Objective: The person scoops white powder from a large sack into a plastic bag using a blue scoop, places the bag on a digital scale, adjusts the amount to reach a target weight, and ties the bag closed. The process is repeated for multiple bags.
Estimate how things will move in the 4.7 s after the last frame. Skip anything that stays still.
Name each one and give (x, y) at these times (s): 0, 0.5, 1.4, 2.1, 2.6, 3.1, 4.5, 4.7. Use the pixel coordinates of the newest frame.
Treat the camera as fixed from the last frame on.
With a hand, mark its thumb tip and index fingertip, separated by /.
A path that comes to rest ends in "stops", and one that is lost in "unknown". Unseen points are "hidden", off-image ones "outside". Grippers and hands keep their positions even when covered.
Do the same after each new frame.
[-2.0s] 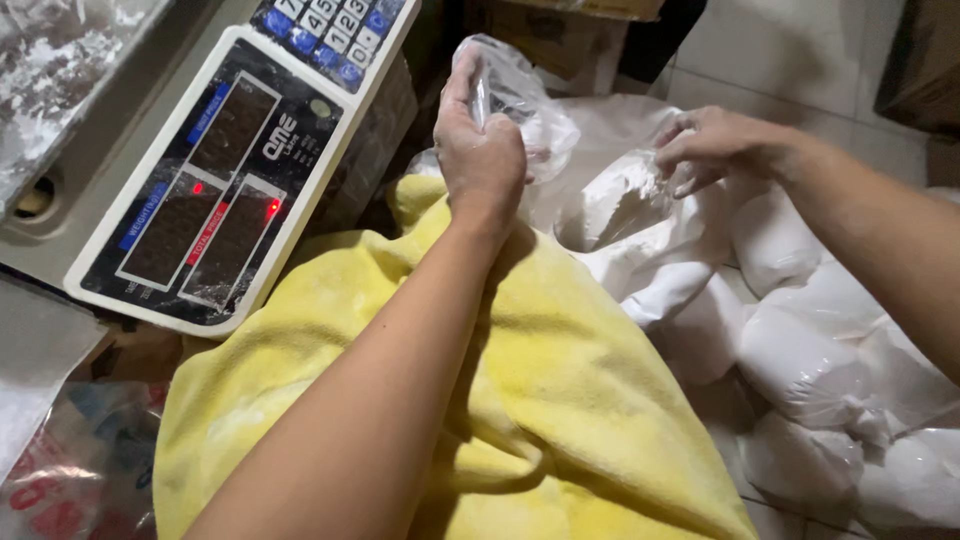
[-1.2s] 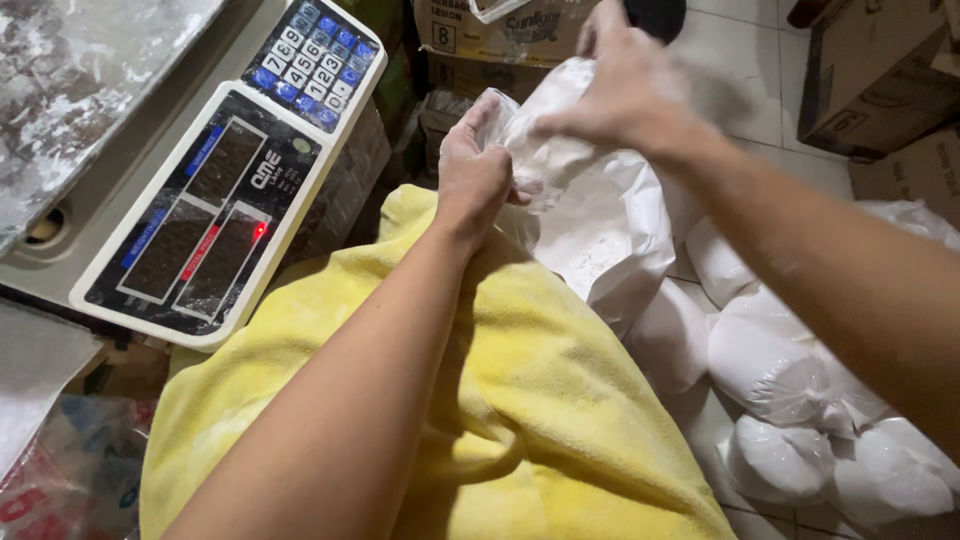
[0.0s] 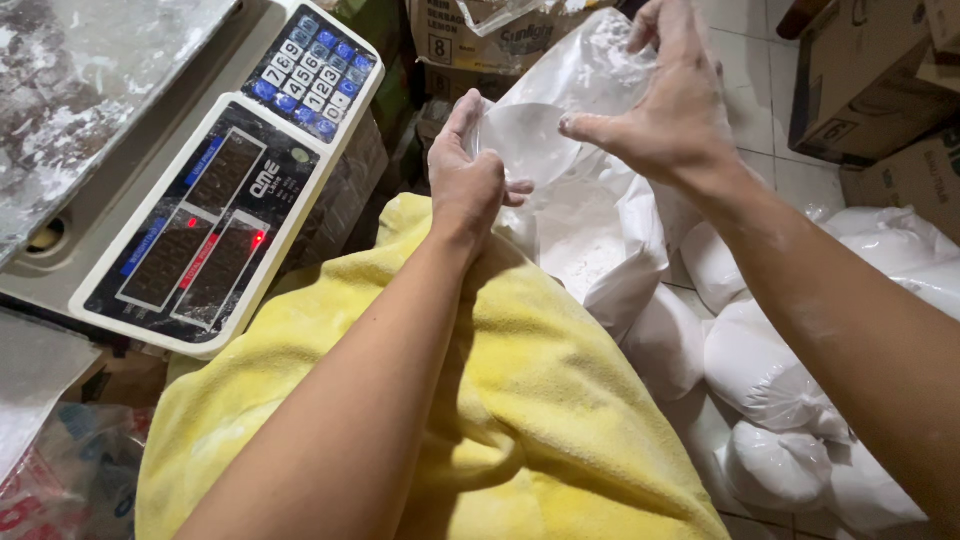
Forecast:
clear plastic bag of powder: (510, 195) (502, 163) (481, 153) (484, 136) (482, 141) (489, 145) (504, 184) (503, 176)
translucent white scoop: (570, 108) (614, 131) (556, 225) hidden hidden (570, 262) (561, 134) (527, 121)
left hand: (487, 169)/(472, 94) (471, 163)/(456, 96) (459, 155)/(447, 89) (468, 152)/(459, 86) (467, 156)/(459, 88) (466, 162)/(451, 88) (493, 179)/(485, 107) (499, 171)/(486, 101)
right hand: (577, 120)/(638, 36) (649, 119)/(715, 81) (556, 246)/(562, 180) (540, 262)/(562, 215) (567, 292)/(561, 291) (584, 254)/(567, 236) (567, 97)/(602, 60) (512, 163)/(553, 59)

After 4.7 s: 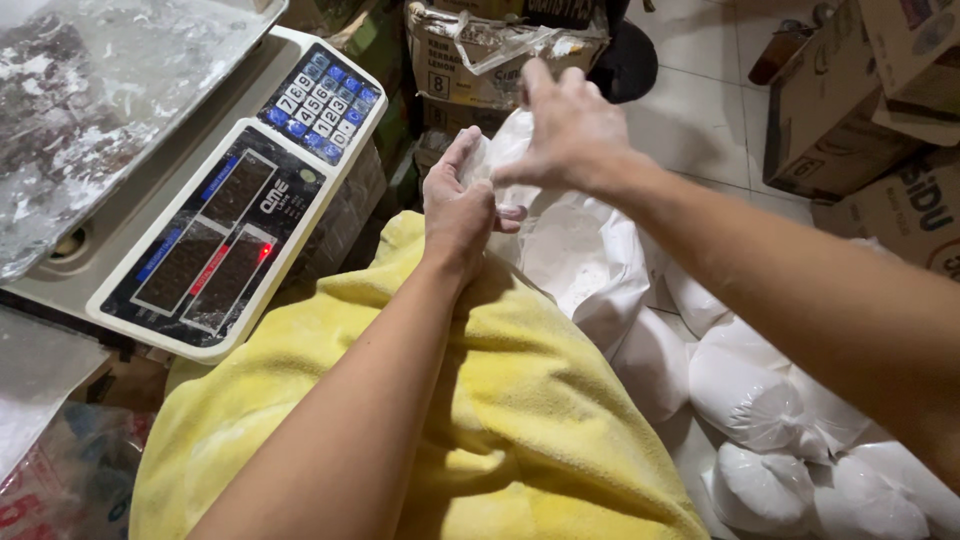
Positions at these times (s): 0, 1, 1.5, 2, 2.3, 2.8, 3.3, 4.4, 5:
clear plastic bag of powder: (492, 195) (498, 196) (493, 200) (499, 182) (493, 180) (483, 171) (482, 163) (484, 171) (490, 182)
translucent white scoop: (513, 147) (531, 124) (542, 129) (614, 159) (596, 204) (543, 243) hidden (554, 282) (577, 247)
left hand: (488, 190)/(477, 130) (483, 196)/(473, 132) (477, 194)/(465, 129) (475, 190)/(461, 132) (470, 187)/(455, 133) (464, 185)/(451, 126) (475, 180)/(462, 123) (469, 187)/(459, 127) (471, 189)/(459, 128)
right hand: (499, 184)/(535, 94) (534, 148)/(569, 44) (559, 134)/(618, 39) (629, 147)/(691, 84) (607, 192)/(648, 123) (550, 273)/(554, 211) (562, 272)/(562, 272) (561, 303)/(557, 293) (595, 215)/(593, 194)

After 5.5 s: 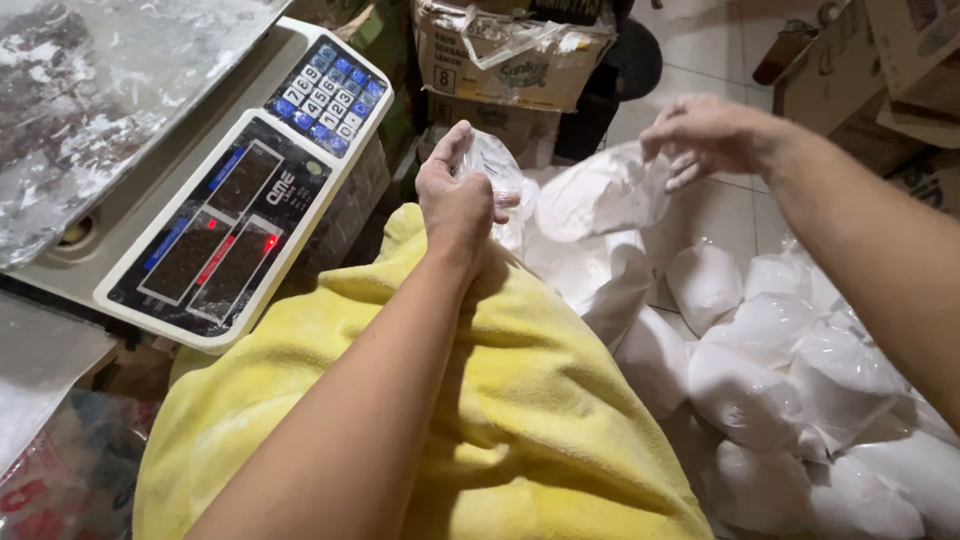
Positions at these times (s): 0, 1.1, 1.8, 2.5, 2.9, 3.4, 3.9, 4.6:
clear plastic bag of powder: (501, 180) (502, 195) (494, 181) (492, 183) (494, 173) (497, 177) (512, 175) (487, 78)
translucent white scoop: (603, 192) (535, 113) (559, 96) (561, 119) (610, 160) hidden hidden hidden
left hand: (477, 186)/(467, 125) (486, 176)/(464, 110) (480, 178)/(458, 109) (481, 177)/(457, 108) (478, 175)/(457, 111) (485, 169)/(461, 106) (465, 169)/(460, 131) outside
right hand: (646, 155)/(652, 145) (556, 105)/(602, 39) (598, 86)/(660, 30) (607, 109)/(667, 57) (646, 143)/(683, 119) (533, 184)/(533, 197) (540, 157)/(549, 152) outside

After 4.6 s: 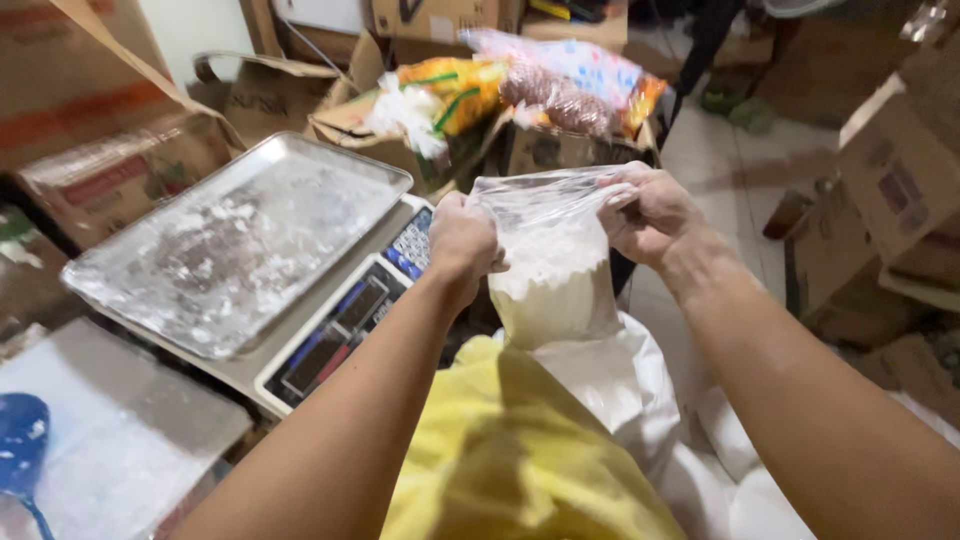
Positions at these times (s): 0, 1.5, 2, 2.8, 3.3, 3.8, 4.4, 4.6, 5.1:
clear plastic bag of powder: (549, 262) (138, 165) (126, 173) (126, 173) (126, 173) (126, 173) (126, 173) (126, 173) (143, 138)
blue plastic spoon: (18, 457) (18, 457) (18, 457) (18, 457) (18, 457) outside outside outside outside
left hand: (485, 209)/(486, 210) outside/(5, 26) (88, 167)/(58, 182) outside outside outside outside outside (69, 19)/outside
right hand: (611, 174)/(615, 180) outside/(262, 16) (285, 142)/(310, 152) (71, 395)/(82, 391) outside/(89, 511) (42, 500)/(69, 500) outside outside outside

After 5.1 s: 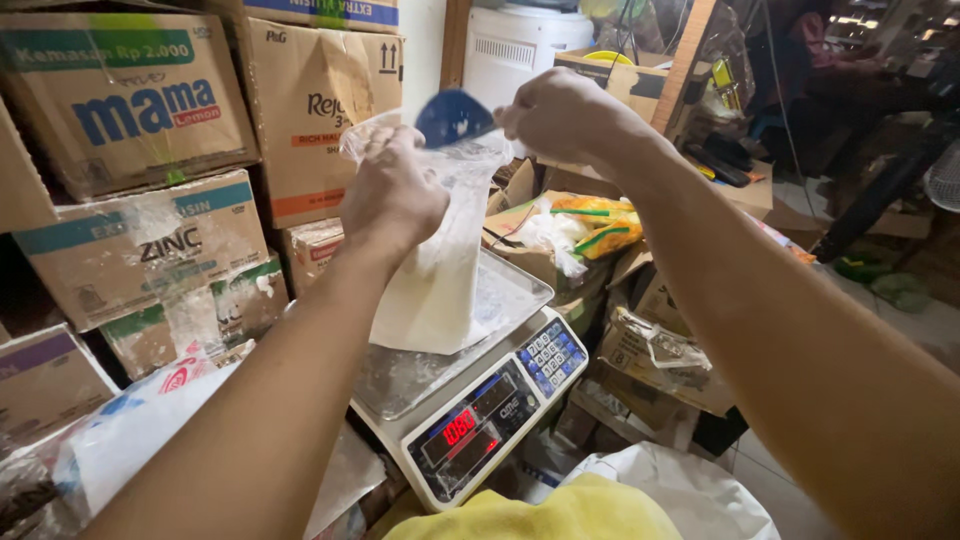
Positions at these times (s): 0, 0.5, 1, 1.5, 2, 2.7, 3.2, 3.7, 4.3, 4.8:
blue plastic spoon: (462, 120) (459, 176) (441, 217) (454, 178) (458, 171) (479, 163) (565, 204) (739, 341) outside outside
left hand: (423, 173)/(416, 139) (365, 179)/(332, 146) (362, 184)/(369, 177) (366, 214)/(425, 204) (356, 243)/(375, 227) (387, 265)/(411, 261) (489, 274)/(520, 265) (587, 347)/(609, 352) (609, 384)/(627, 399) (607, 388)/(626, 400)
right hand: (490, 114)/(511, 131) (496, 158)/(505, 155) (463, 198)/(472, 206) (503, 168)/(500, 188) (507, 153)/(505, 177) (539, 149)/(533, 173) (629, 198)/(618, 221) (806, 365)/(793, 380) outside outside

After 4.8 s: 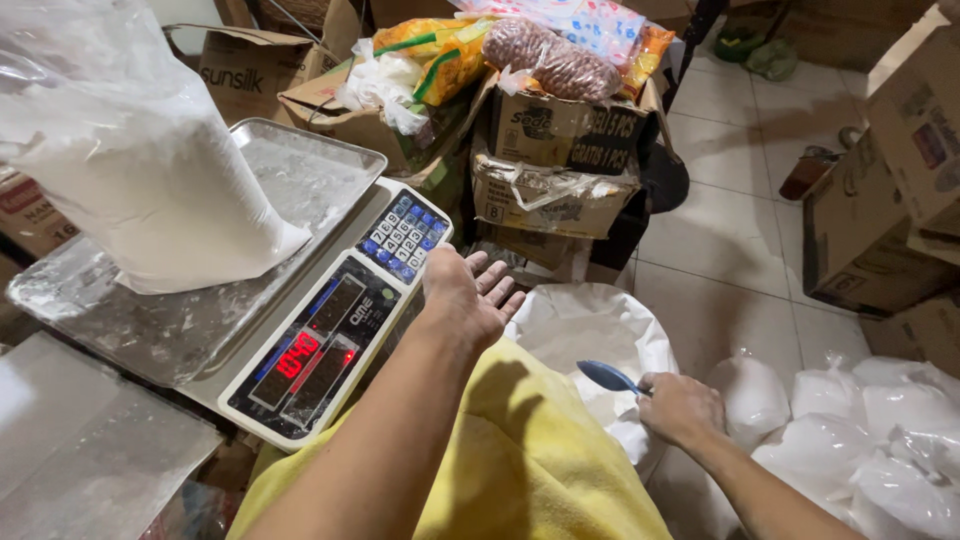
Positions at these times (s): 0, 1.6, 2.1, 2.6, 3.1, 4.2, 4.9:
clear plastic bag of powder: (132, 162) (132, 162) (135, 140) (140, 151) stops
blue plastic spoon: (614, 378) outside (86, 82) (79, 22) outside outside (615, 242)
left hand: (450, 249)/(482, 254) (101, 190)/(120, 217) (91, 156)/(110, 164) (87, 192)/(66, 181) (75, 251)/(18, 238) (272, 160)/(330, 129) (436, 247)/(470, 258)
right hand: (644, 398)/(642, 386) outside (97, 25)/(123, 30) outside outside outside (687, 241)/(680, 248)

